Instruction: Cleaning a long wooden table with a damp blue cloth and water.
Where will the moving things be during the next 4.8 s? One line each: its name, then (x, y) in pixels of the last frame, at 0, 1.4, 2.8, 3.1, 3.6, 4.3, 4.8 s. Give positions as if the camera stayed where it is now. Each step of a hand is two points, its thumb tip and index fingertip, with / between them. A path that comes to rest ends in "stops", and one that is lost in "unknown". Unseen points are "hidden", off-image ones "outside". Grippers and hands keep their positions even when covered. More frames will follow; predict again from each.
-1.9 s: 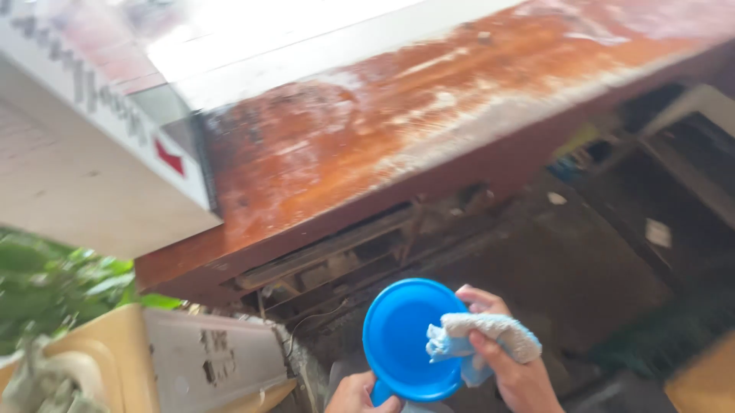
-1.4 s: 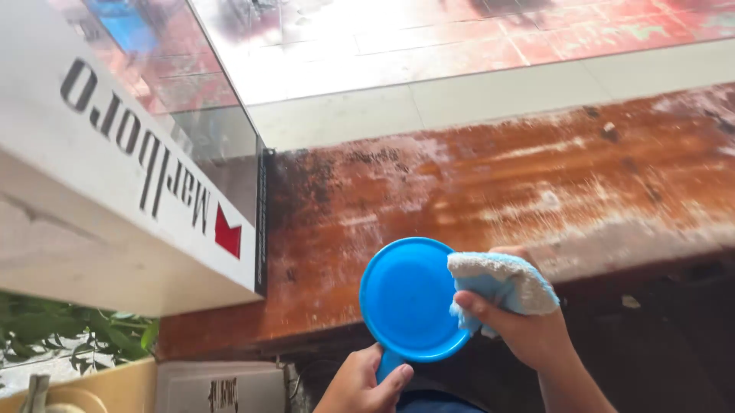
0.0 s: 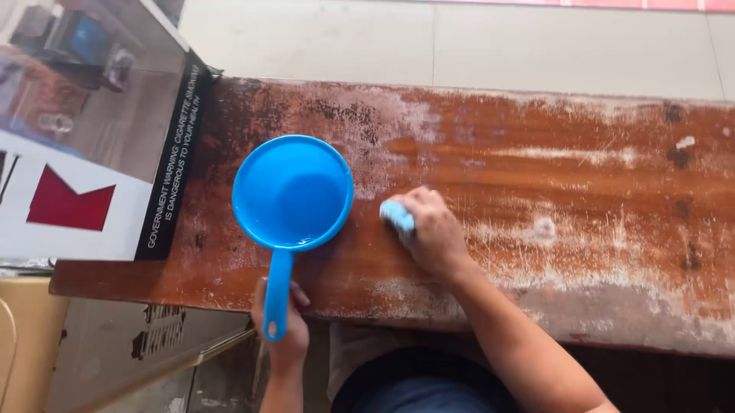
light blue cloth: (399, 216) (381, 226) (390, 148) (365, 132) (392, 158) (386, 151) (371, 174)
left hand: (284, 284)/(295, 287) (375, 240)/(357, 210) (335, 214)/(340, 220) (332, 208)/(337, 215) (340, 222)/(338, 209) (376, 174)/(355, 146) (353, 165)/(353, 146)
right hand: (395, 216)/(393, 201) (375, 231)/(367, 211) (390, 150)/(390, 139) (371, 131)/(370, 125) (381, 167)/(388, 149) (384, 156)/(382, 144) (366, 183)/(365, 171)

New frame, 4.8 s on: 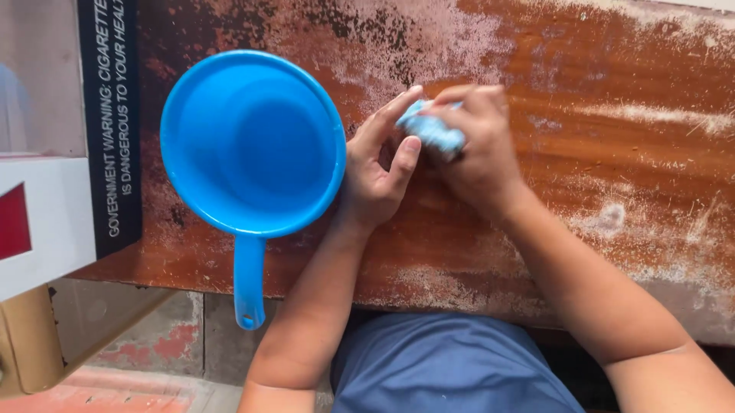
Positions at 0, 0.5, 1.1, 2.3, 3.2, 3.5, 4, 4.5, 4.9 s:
light blue cloth: (433, 128) (414, 68) (415, 70) (498, 177) (594, 66) (478, 279) (401, 271) (474, 300) (621, 297)
left hand: (415, 137)/(415, 92) (416, 139)/(396, 78) (409, 148)/(383, 84) (444, 151)/(425, 164) (447, 304)/(442, 299) (440, 344)/(424, 324) (425, 364)/(412, 316) (500, 378)/(474, 311) (535, 370)/(503, 307)
right hand: (422, 142)/(424, 122) (413, 67)/(404, 56) (414, 65)/(415, 52) (494, 179)/(500, 158) (570, 83)/(573, 55) (483, 312)/(464, 277) (401, 295)/(386, 263) (454, 326)/(456, 292) (596, 313)/(627, 280)

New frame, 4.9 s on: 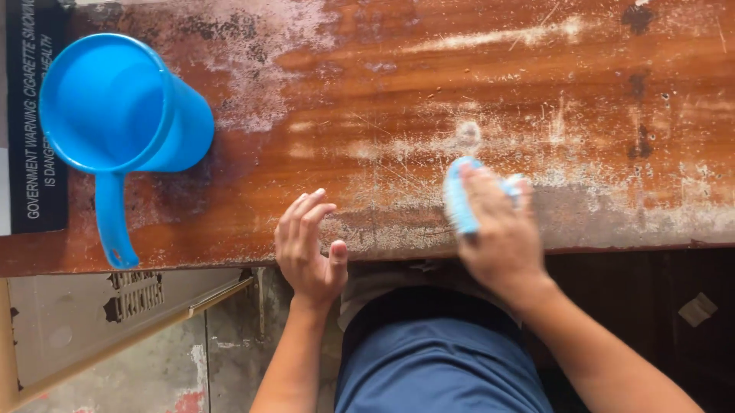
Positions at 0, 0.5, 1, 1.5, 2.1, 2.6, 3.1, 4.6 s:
light blue cloth: (473, 195) (372, 220) (464, 192) (421, 178) (377, 232) (405, 249) (449, 219) (501, 182)
left hand: (344, 240)/(331, 206) (354, 241)/(328, 202) (357, 232)/(333, 199) (351, 233)/(330, 196) (342, 224)/(321, 189) (352, 229)/(337, 197) (362, 228)/(344, 203) (365, 227)/(348, 200)
right hand: (462, 222)/(466, 173) (361, 249)/(342, 207) (447, 216)/(457, 166) (414, 215)/(401, 168) (381, 261)/(347, 224) (422, 277)/(384, 246) (459, 243)/(437, 201) (500, 206)/(504, 156)

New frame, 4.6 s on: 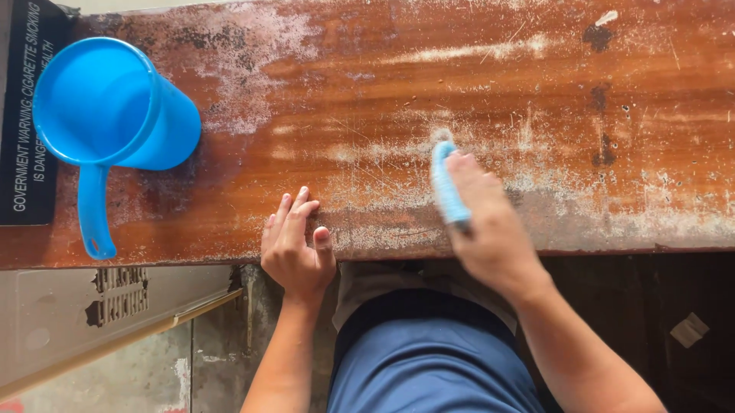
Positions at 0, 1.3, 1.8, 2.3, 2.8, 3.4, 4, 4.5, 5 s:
light blue cloth: (452, 184) (396, 94) outside (340, 192) (364, 31) (366, 1) (352, 66) (377, 40) outside
left hand: (325, 224)/(316, 202) (344, 142)/(344, 115) (287, 108)/(296, 116) (275, 121)/(284, 130) (288, 131)/(298, 141) (335, 101)/(303, 63) (334, 102)/(315, 80) (322, 85)/(270, 44) (326, 93)/(281, 70)
right hand: (452, 206)/(454, 160) (393, 139)/(369, 82) (300, 26)/outside (353, 232)/(311, 188) (333, 55)/(338, 19) (342, 33)/outside (352, 86)/(338, 50) (379, 71)/(357, 53) (394, 25)/outside

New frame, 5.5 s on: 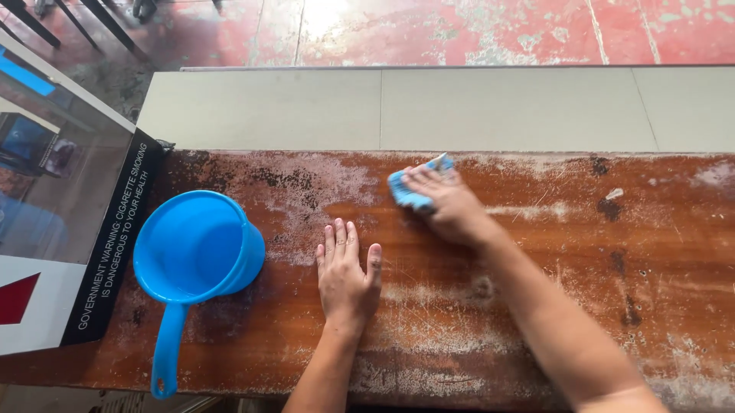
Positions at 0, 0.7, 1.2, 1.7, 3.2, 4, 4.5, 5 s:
light blue cloth: (418, 184) (429, 209) (407, 213) (384, 260) (391, 294) (412, 327) (373, 281) (416, 270)
left hand: (376, 244)/(344, 220) (365, 244)/(350, 222) (360, 247)/(358, 226) (344, 249)/(360, 226) (347, 250)/(359, 225) (348, 248)/(364, 227) (330, 242)/(353, 217) (334, 247)/(356, 226)
right hand: (440, 209)/(404, 179) (449, 237)/(404, 219) (426, 235)/(390, 213) (409, 278)/(373, 248) (414, 319)/(372, 284) (437, 362)/(390, 323) (389, 308)/(354, 270) (411, 293)/(400, 253)

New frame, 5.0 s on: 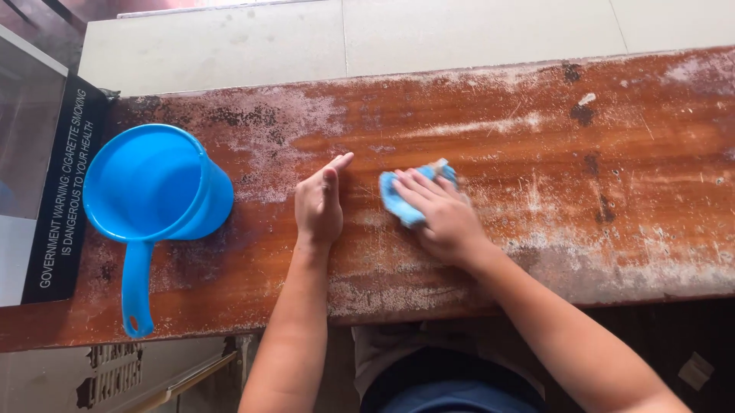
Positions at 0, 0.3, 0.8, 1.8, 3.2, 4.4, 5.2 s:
blue plastic water dipper: (153, 187) (153, 187) (153, 187) (250, 214) (355, 176) stops
light blue cloth: (415, 193) (393, 261) (493, 250) (352, 210) (538, 284) (649, 242) (525, 249)
left hand: (328, 170)/(348, 154) (322, 163)/(349, 153) (330, 228)/(341, 233) (253, 286)/(251, 296) (515, 297)/(502, 280) (529, 248)/(506, 215) (426, 233)/(407, 201)
right hand: (411, 216)/(397, 177) (403, 291)/(375, 249) (477, 275)/(473, 229) (352, 207)/(340, 185) (539, 320)/(514, 275) (608, 273)/(631, 219) (500, 283)/(511, 229)

